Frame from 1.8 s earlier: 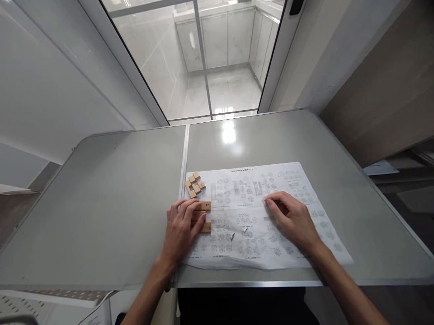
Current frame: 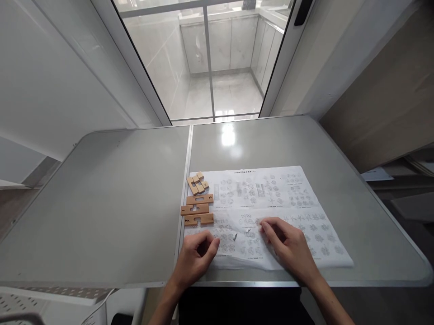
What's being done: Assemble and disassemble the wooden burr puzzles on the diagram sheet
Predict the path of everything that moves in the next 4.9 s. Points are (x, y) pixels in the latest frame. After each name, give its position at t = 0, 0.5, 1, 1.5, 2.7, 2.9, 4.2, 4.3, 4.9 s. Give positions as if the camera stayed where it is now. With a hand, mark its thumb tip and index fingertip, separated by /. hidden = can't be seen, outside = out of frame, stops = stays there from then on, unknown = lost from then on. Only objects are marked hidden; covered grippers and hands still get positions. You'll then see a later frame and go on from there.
left hand: (218, 239)/(209, 256) (220, 239)/(209, 255) (219, 237)/(210, 253) (219, 239)/(209, 254) (219, 238)/(209, 253) (219, 238)/(210, 253) (204, 191)/(196, 172) (205, 190)/(196, 171) (206, 186)/(197, 171)

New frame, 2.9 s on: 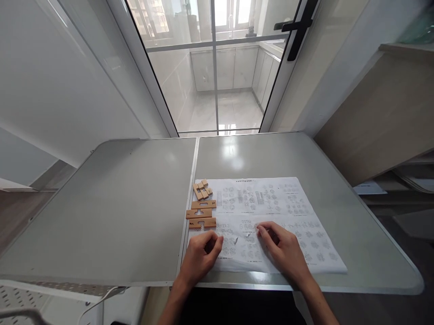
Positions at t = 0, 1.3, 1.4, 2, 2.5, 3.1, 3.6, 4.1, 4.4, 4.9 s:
pale notched wooden block: (197, 191) (197, 193) (197, 193) (198, 188) (198, 190) (209, 191) (239, 211) (235, 211) (235, 208) (231, 200)
pale notched wooden block: (207, 187) (207, 187) (207, 187) (207, 184) (207, 186) (220, 188) (251, 209) (248, 208) stops
pale notched wooden block: (203, 190) (203, 191) (203, 191) (203, 187) (203, 189) (215, 191) (246, 212) (243, 208) (238, 205) (238, 205)
left hand: (222, 238)/(213, 252) (209, 196)/(203, 178) (210, 195)/(203, 177) (211, 192)/(203, 178) (212, 194)/(204, 179) (225, 198)/(217, 181) (254, 224)/(257, 201) (249, 227)/(254, 198) (238, 222)/(240, 199) (227, 204)/(238, 195)
right hand: (260, 228)/(257, 233) (260, 230)/(256, 235) (260, 230)/(256, 235) (260, 230)/(257, 235) (260, 230)/(257, 235) (261, 229)/(259, 234) (255, 191)/(255, 196) (251, 193)/(251, 198) (248, 206)/(249, 201) (248, 204)/(245, 198)

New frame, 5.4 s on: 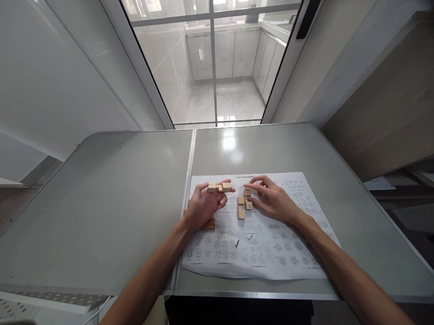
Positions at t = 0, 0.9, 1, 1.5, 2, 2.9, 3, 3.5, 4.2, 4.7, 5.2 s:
pale notched wooden block: (220, 188) (223, 192) (223, 191) (227, 192) (234, 193) (237, 197) (237, 197) (237, 203) (237, 207) (237, 205) (241, 206)
pale notched wooden block: (248, 199) (253, 186) (255, 181) (250, 182) (242, 197) (238, 202) (238, 201) (241, 203) (238, 208) (238, 207) (239, 203)
left hand: (208, 180)/(232, 183) (222, 186)/(234, 198) (223, 187)/(235, 195) (232, 199)/(236, 187) (238, 206)/(238, 186) (248, 218)/(240, 195) (247, 215)/(241, 196) (239, 201)/(239, 202) (238, 204)/(239, 207) (237, 203)/(238, 206) (250, 225)/(239, 202)
right hand: (251, 198)/(243, 188) (255, 187)/(260, 187) (257, 184)/(261, 186) (260, 183)/(253, 183) (250, 192)/(250, 199) (247, 202)/(251, 204) (247, 202)/(251, 204) (245, 203)/(251, 207) (243, 206)/(248, 213) (244, 202)/(249, 213) (245, 195)/(249, 205)

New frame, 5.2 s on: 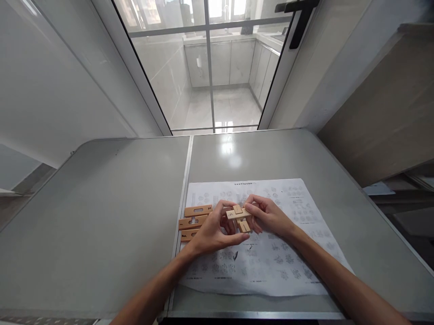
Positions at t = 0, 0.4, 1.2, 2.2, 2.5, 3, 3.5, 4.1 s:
pale notched wooden block: (240, 217) (237, 214) (236, 215) (234, 209) (238, 215) (237, 217) (240, 224) (238, 219)
pale notched wooden block: (238, 213) (236, 211) (235, 211) (232, 204) (236, 209) (236, 211) (240, 218) (237, 212)
pale notched wooden block: (238, 228) (238, 228) (238, 228) (248, 215) (248, 213) (248, 216) (247, 223) (243, 222)
left hand: (249, 237)/(238, 212) (245, 231)/(237, 213) (242, 232)/(233, 213) (239, 227)/(232, 198) (240, 233)/(235, 203) (237, 232)/(236, 204) (238, 237)/(243, 210) (237, 233)/(240, 205)
right hand: (244, 205)/(248, 215) (242, 211)/(243, 213) (242, 210)/(243, 213) (249, 232)/(228, 209) (254, 227)/(229, 213) (250, 226)/(230, 219) (244, 234)/(230, 223) (248, 211)/(235, 211)

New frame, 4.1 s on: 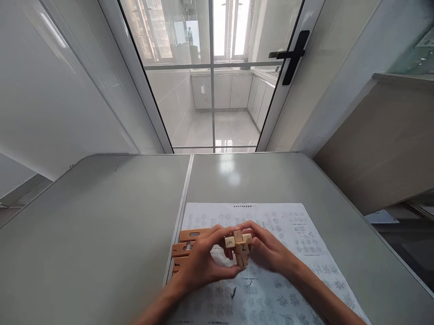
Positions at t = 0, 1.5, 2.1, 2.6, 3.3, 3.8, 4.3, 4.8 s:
brown wooden slat with oblong slot: (193, 235) (193, 235) (196, 236) (202, 231) (237, 224) (237, 223) (237, 222) (230, 212)
brown wooden slat with cross-shaped slot: (184, 249) (184, 249) (189, 255) (198, 252) (243, 244) (236, 243) (235, 248) (235, 248)
brown wooden slat with open notch: (180, 265) (180, 265) (190, 267) (202, 259) (240, 249) (235, 248) (233, 251) (242, 243)
pale notched wooden block: (239, 248) (281, 201) (294, 200) (297, 200) (296, 204) stops
pale notched wooden block: (238, 240) (283, 199) (296, 205) stops
pale notched wooden block: (245, 254) (280, 204) (293, 208) stops
left hand: (238, 265)/(241, 231) (231, 247)/(236, 231) (195, 274)/(191, 230) (202, 259)/(200, 228) (228, 228)/(230, 216) (228, 229)/(225, 219) (233, 226)/(228, 224) (225, 215)/(222, 220)
right hand: (250, 240)/(236, 238) (278, 200)/(275, 205) (291, 201)/(288, 203) (293, 200)/(289, 203) (246, 226)/(248, 232) (245, 233)/(248, 239) (237, 257)/(239, 245) (237, 246)/(247, 249)

